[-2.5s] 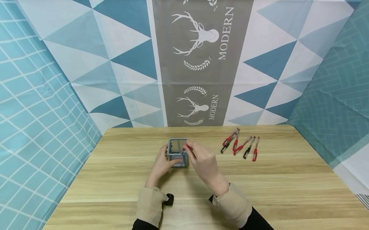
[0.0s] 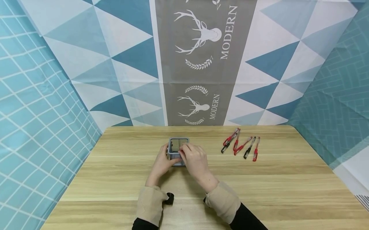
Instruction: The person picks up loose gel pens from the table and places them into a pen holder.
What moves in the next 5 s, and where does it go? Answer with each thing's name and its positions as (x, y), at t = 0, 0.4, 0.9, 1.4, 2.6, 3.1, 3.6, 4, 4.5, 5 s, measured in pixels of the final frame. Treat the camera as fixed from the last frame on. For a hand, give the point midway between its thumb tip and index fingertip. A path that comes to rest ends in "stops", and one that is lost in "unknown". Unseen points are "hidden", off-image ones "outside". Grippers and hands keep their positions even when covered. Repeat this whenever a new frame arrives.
right hand: (176, 151) (175, 151) (175, 151) (178, 148) (239, 131) (255, 133) (260, 137) (258, 143) (255, 151) (253, 157)

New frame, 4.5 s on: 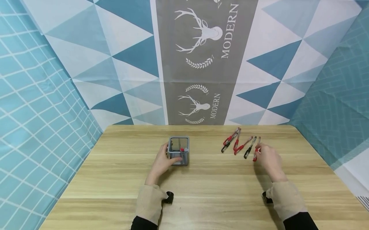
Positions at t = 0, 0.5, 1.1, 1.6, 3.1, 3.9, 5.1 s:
red gel pen: (257, 149) (257, 148) (257, 149) (256, 147) (260, 147) (260, 143) (227, 134)
right hand: (256, 151) (253, 157) (253, 159) (251, 161) (261, 159) (262, 143) (233, 136)

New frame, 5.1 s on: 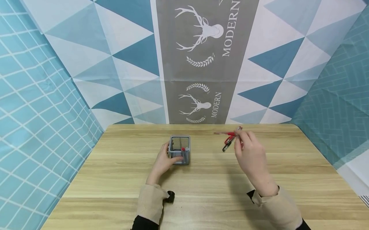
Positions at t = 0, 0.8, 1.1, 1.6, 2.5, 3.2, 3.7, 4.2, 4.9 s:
red gel pen: (228, 134) (196, 140) (187, 143) (179, 146) stops
right hand: (235, 136) (199, 139) (187, 141) (177, 145) (174, 148) (175, 149) (175, 148) (175, 150) (215, 130)

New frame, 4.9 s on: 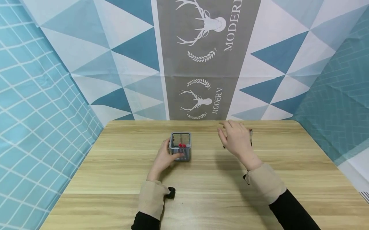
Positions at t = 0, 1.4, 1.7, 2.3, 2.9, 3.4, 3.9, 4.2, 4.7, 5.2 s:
right hand: (217, 127) (250, 150) (249, 152) (249, 151) (251, 151) (254, 144) (255, 133) (254, 130) (254, 126) (252, 122)

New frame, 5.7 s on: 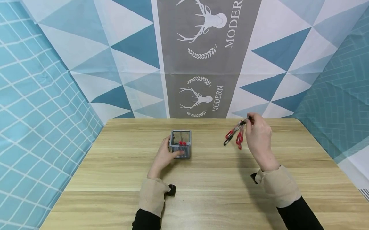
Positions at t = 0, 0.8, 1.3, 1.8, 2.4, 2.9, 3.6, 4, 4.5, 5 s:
black gel pen: (244, 123) (229, 123) (213, 128) (198, 132) (187, 134) (176, 140) (176, 142) stops
right hand: (247, 117) (232, 118) (217, 124) (201, 129) (186, 131) (171, 139) (172, 143) (172, 144) (188, 137) (233, 136)

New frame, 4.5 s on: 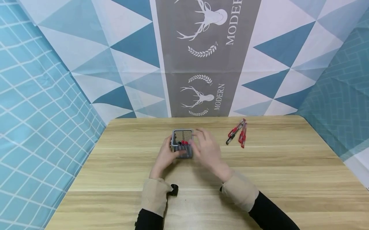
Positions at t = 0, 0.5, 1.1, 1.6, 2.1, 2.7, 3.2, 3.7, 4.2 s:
red gel pen: (244, 136) (244, 136) (244, 136) (244, 136) (245, 136) (247, 135) (251, 131) (252, 127) (249, 122)
right hand: (189, 137) (235, 135) (244, 142) (243, 146) (243, 147) (246, 147) (253, 139) (253, 128) (249, 119)

